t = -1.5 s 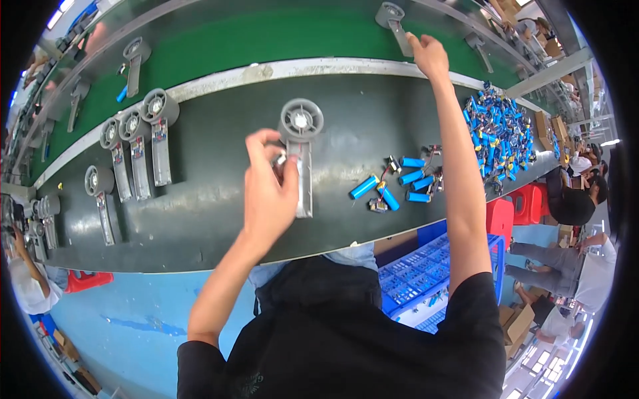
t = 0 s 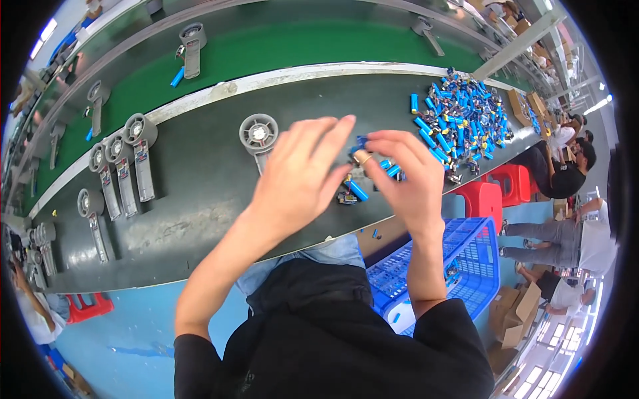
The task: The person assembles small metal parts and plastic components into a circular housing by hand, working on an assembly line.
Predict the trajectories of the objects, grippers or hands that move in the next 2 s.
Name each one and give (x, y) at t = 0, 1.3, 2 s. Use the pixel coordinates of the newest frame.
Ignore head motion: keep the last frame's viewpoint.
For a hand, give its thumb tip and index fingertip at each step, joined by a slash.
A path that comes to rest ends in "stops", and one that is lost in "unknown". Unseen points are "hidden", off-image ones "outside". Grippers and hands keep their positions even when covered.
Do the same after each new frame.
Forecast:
grey plastic fan housing: (261, 146) (266, 157) (269, 162)
blue battery with small circuit board: (360, 150) (236, 172) (255, 173)
left hand: (333, 169)/(344, 125) (246, 175)/(243, 164) (255, 182)/(256, 158)
right hand: (369, 156)/(373, 142) (267, 169)/(265, 160) (266, 169)/(266, 162)

